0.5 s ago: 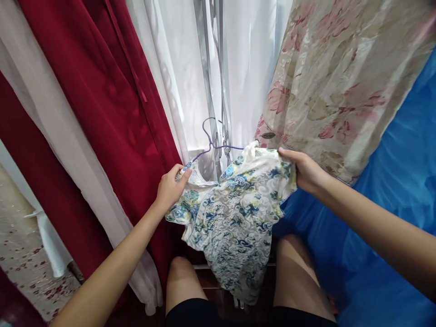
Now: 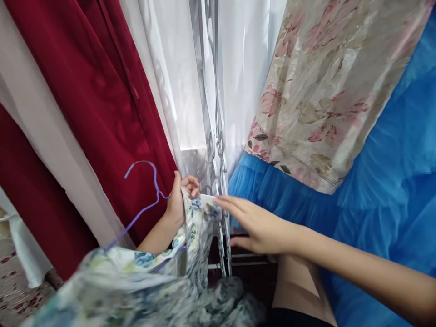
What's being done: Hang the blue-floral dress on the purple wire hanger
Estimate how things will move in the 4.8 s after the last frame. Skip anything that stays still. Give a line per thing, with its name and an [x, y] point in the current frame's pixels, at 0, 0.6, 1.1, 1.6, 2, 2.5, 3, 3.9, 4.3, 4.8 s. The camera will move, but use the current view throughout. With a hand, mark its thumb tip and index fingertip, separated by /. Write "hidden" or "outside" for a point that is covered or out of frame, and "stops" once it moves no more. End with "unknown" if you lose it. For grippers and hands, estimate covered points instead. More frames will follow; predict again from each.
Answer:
blue-floral dress: [160, 286] [220, 217] [226, 232] [224, 237] [229, 234] [229, 223] [232, 226] [240, 225] [261, 230] [256, 292]
purple wire hanger: [155, 213] [246, 162] [225, 173] [230, 171] stops
left hand: [182, 172]/[197, 189] [178, 212]/[191, 219] [219, 268]/[211, 251] [227, 287]/[219, 264] [209, 269]/[188, 252] [246, 262]/[248, 262] [235, 242]/[240, 238] [186, 221]/[186, 220] [222, 230]/[226, 230] [239, 244]/[247, 242]
right hand: [231, 252]/[214, 208] [271, 198]/[276, 175] [278, 201]/[277, 177] [233, 243]/[242, 262] [242, 255]/[252, 281] [242, 231]/[239, 249] [237, 180]/[233, 192] [243, 213]/[241, 223] [279, 239]/[278, 237] [246, 255]/[231, 265]

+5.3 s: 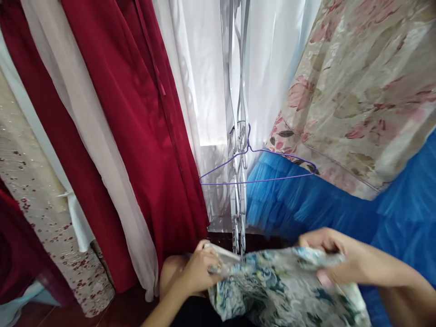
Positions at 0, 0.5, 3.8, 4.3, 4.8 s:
blue-floral dress: [283, 289] [239, 217] hidden [227, 222] [229, 220]
purple wire hanger: [252, 163] [252, 163] hidden [243, 162] [243, 162]
left hand: [225, 273]/[216, 277] [206, 181]/[204, 184] unknown
right hand: [311, 278]/[315, 268] [262, 182]/[265, 189] unknown

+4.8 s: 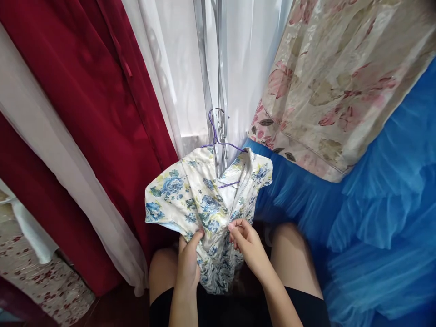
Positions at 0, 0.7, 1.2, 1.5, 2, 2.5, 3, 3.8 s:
blue-floral dress: [211, 213] [214, 205] [222, 209] [218, 209] [210, 202] [229, 211] [236, 247] [266, 255]
right hand: [229, 224]/[230, 231] [231, 233]/[232, 249] [217, 167]/[215, 178] [212, 165]/[210, 174] [215, 184]/[217, 194] [242, 205]/[238, 211] [251, 219]/[239, 228] [295, 207]/[297, 212]

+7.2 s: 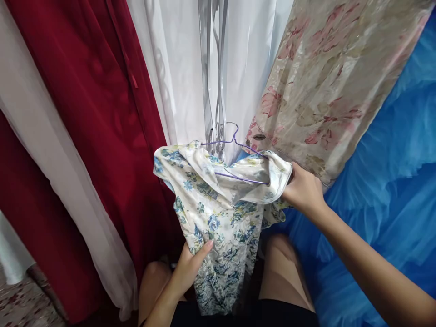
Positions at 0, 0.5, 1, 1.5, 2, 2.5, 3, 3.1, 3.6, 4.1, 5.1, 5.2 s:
blue-floral dress: [221, 218] [222, 232] [218, 235] [224, 224] [227, 215] [229, 215] [229, 218] [229, 215] [217, 215] [246, 244] [231, 264] [229, 245]
purple wire hanger: [233, 156] [236, 165] stops
left hand: [210, 240]/[206, 224] [229, 277]/[228, 260] [202, 276]/[197, 266] [216, 272]/[194, 263] [240, 267]/[248, 275] [236, 259]/[247, 260] [223, 178]/[223, 180] [218, 179]/[217, 181] [153, 172]/[156, 175] [212, 224]/[215, 224] [209, 272]/[198, 266] [195, 254]/[183, 255]
right hand: [273, 182]/[279, 175] [252, 214]/[242, 185] [235, 238]/[236, 258] [237, 250]/[236, 268] [247, 222]/[241, 233] [234, 177]/[228, 182] [229, 188]/[229, 198] [224, 188]/[223, 198] [223, 213]/[224, 223] [268, 233]/[265, 232] [257, 229]/[266, 238] [252, 198]/[257, 206]

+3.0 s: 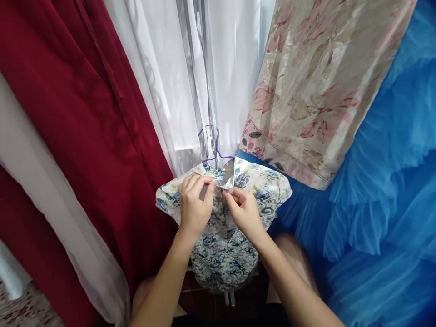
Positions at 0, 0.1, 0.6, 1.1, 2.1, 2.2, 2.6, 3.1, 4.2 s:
blue-floral dress: [223, 223] [224, 219] [213, 219] [246, 247] [230, 271] [227, 251] [222, 227] [212, 232] [219, 236]
left hand: [214, 182]/[215, 184] [209, 183]/[209, 185] [147, 181]/[150, 183] [209, 229]/[213, 229] [209, 279]/[198, 273] [194, 261]/[182, 263] [171, 210]/[173, 208] [188, 180]/[190, 173] [164, 183]/[161, 176]
right hand: [222, 191]/[223, 201] [217, 192]/[218, 202] [218, 218]/[220, 228] [269, 234]/[266, 233] [253, 232]/[263, 242] [248, 200]/[254, 208] [244, 183]/[245, 187] [242, 198]/[233, 194] [262, 187]/[255, 192]

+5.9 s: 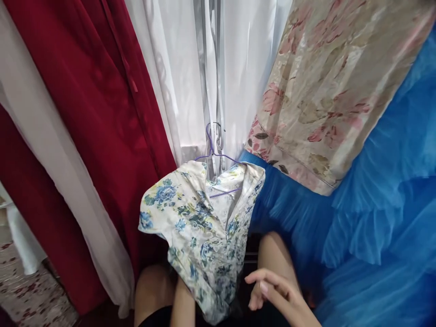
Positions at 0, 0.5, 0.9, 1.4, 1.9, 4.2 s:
blue-floral dress: hidden [207, 225] [209, 221] [212, 219] [211, 224] [233, 263]
right hand: [259, 279]/[246, 284] [227, 236]/[228, 250] [221, 247]/[223, 259] [215, 178]/[217, 189] [227, 164]/[223, 168] unknown

